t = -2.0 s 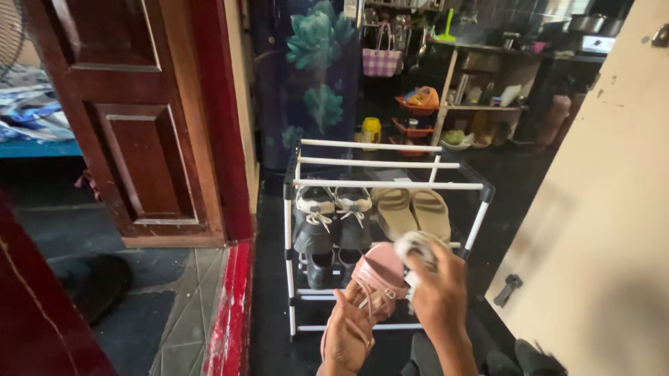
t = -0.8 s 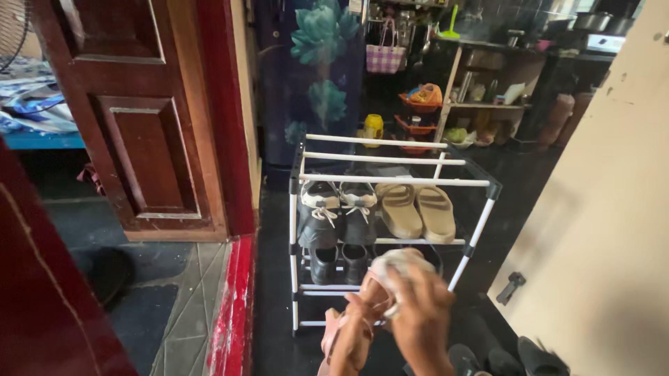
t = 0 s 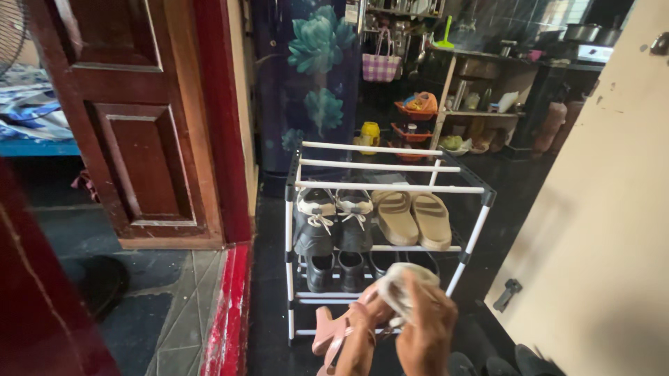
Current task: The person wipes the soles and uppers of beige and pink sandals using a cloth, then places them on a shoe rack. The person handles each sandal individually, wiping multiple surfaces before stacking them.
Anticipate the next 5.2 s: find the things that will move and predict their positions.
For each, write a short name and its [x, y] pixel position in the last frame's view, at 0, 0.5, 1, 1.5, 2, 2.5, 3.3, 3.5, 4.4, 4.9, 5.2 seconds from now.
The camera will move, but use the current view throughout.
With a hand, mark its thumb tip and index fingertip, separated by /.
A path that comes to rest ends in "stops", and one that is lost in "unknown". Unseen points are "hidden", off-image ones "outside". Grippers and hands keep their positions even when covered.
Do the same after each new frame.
pink heeled sandal: [355, 317] [355, 320] [375, 303] [354, 286] [343, 291] [355, 288] [344, 283] [325, 278] [343, 281] [347, 279] [318, 278]
white cloth: [402, 286] [399, 283] [420, 305] [384, 302] [375, 313] [391, 290] [346, 303] [339, 326] [389, 309] [375, 338] [344, 320]
left hand: [351, 300]/[376, 295] [358, 303]/[384, 292] [331, 301]/[376, 281] [300, 303]/[342, 272] [285, 307]/[328, 273] [299, 298]/[345, 269] [296, 317]/[338, 287] [270, 313]/[309, 272] [289, 301]/[332, 266] [289, 301]/[332, 264] [263, 310]/[302, 264]
right hand: [412, 306]/[409, 279] [382, 317]/[377, 287] [432, 301]/[430, 279] [395, 313]/[379, 300] [387, 314]/[380, 294] [393, 303]/[397, 278] [348, 326]/[332, 303] [348, 344]/[334, 329] [398, 313]/[399, 289] [389, 322]/[381, 294] [354, 329]/[346, 308]

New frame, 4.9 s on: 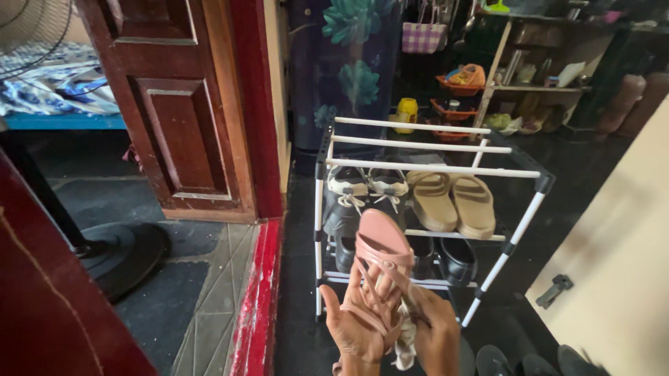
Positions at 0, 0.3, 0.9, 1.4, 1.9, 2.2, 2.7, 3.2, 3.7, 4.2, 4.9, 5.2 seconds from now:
pink heeled sandal: [379, 267] [348, 263] [354, 258] [404, 270] [379, 268] [386, 272] [382, 291] [381, 291] [380, 296] [363, 297] [426, 281] [404, 279]
white cloth: [407, 330] [374, 310] [379, 313] [377, 298] [398, 316] [381, 312] [442, 285] [430, 274] [430, 308] [426, 338] [450, 340] [430, 341]
left hand: [317, 286]/[364, 250] [291, 293]/[332, 248] [296, 290]/[342, 246] [333, 291]/[390, 274] [299, 294]/[372, 247] [311, 296]/[377, 255] [355, 281]/[384, 263] [398, 294]/[399, 270] [406, 299]/[403, 282] [382, 327]/[386, 309] [417, 301]/[407, 266] [360, 271]/[375, 269]
right hand: [422, 315]/[415, 285] [384, 320]/[377, 298] [386, 332]/[376, 312] [378, 321]/[365, 300] [411, 315]/[402, 295] [392, 328]/[375, 309] [440, 296]/[441, 270] [427, 305]/[416, 285] [436, 316]/[429, 298] [427, 308]/[433, 293] [437, 306]/[431, 292] [437, 309]/[428, 296]

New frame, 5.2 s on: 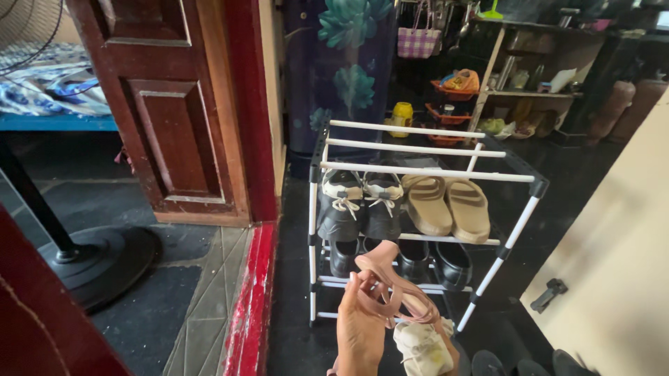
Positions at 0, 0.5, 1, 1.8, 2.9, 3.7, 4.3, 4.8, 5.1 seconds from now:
pink heeled sandal: [395, 284] [380, 278] [356, 274] [369, 276] [384, 283] [375, 284] [385, 295] [384, 302] [377, 311]
white cloth: [422, 347] [414, 343] [418, 342] [392, 316] [359, 318] [422, 327] [406, 268] [409, 296] [407, 313]
left hand: [351, 277]/[366, 275] [363, 283]/[340, 276] [325, 287]/[296, 272] [340, 290]/[310, 275] [319, 294]/[356, 278] [336, 292]/[312, 271] [395, 313]/[334, 265] [392, 318]/[354, 267] [390, 329]/[388, 283]
right hand: [428, 314]/[420, 301] [428, 318]/[413, 306] [418, 323]/[419, 310] [400, 327]/[392, 308] [364, 344]/[353, 329] [433, 329]/[430, 307] [401, 284]/[404, 258] [401, 315]/[414, 271] [399, 323]/[407, 296]

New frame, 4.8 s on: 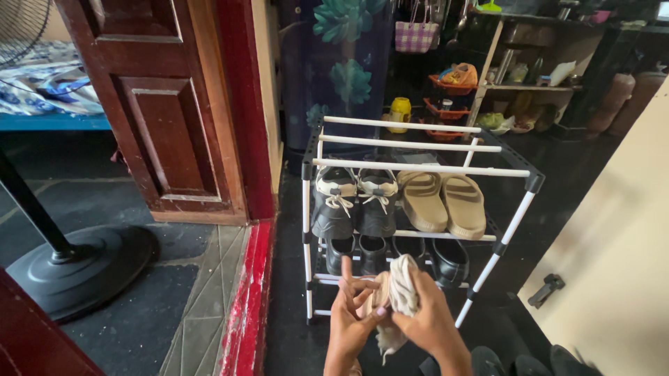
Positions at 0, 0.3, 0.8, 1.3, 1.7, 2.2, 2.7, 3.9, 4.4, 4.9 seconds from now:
pink heeled sandal: [377, 296] [371, 304] [386, 315] [372, 322] [374, 317] [360, 299] [348, 294] [350, 289] [362, 305] [355, 314]
white cloth: [402, 288] [400, 306] [425, 305] [396, 314] [395, 298] [391, 291] [375, 327] [372, 310] [436, 316] [396, 305]
left hand: [385, 311]/[348, 261] [384, 322]/[382, 276] [387, 340]/[402, 298] [380, 333]/[391, 299] [359, 319]/[366, 286] [346, 296]/[343, 268] [324, 291]/[318, 265] [324, 290]/[318, 262] [333, 304]/[340, 268] [319, 317]/[333, 278]
right hand: [395, 308]/[407, 263] [393, 316]/[400, 288] [420, 287]/[432, 280] [404, 317]/[397, 307] [402, 300]/[396, 290] [384, 307]/[388, 292] [378, 329]/[377, 312] [374, 325]/[376, 303] [449, 308]/[460, 295] [400, 322]/[401, 304]

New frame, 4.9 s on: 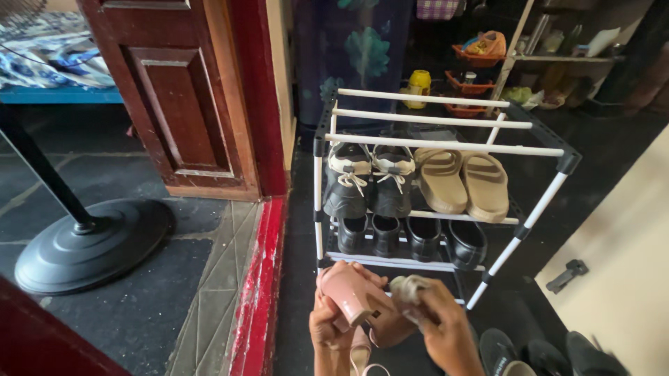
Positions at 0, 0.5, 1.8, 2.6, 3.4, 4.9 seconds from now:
pink heeled sandal: [366, 303] [365, 311] [420, 277] [326, 258] [364, 253] [401, 267]
white cloth: [409, 294] [411, 291] [440, 336] [436, 310] [398, 321] [411, 254]
left hand: [328, 305]/[343, 264] [314, 293]/[336, 259] [382, 288]/[348, 276] [340, 283]/[358, 273] [373, 286]/[386, 283] [386, 302]/[397, 292]
right hand: [412, 311]/[414, 293] [423, 310]/[415, 296] [472, 300]/[453, 286] [443, 297]/[445, 281] [395, 323]/[394, 312] [411, 276]/[406, 254]

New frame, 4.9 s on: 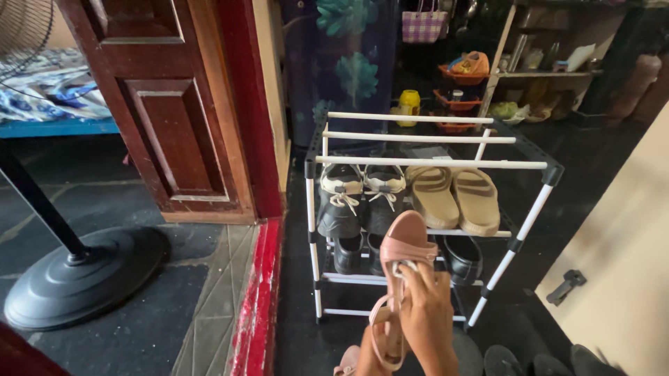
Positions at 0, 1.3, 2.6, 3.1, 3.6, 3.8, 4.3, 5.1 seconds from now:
pink heeled sandal: [398, 282] [413, 285] [353, 266] [329, 266] [342, 269] [341, 267] [363, 258] [428, 239]
white cloth: [406, 269] [457, 270] [417, 307] [378, 346] [397, 369] outside hidden hidden
left hand: [384, 318]/[395, 308] [378, 307]/[396, 317] [366, 299]/[377, 299] [348, 293]/[360, 293] [352, 297]/[363, 299] [352, 297]/[361, 302] [378, 319]/[370, 301] [412, 307]/[416, 303]
right hand: [407, 291]/[401, 269] [441, 284]/[452, 260] [413, 321]/[419, 301] [375, 360]/[371, 344] outside outside [361, 321]/[394, 286] [429, 295]/[468, 270]

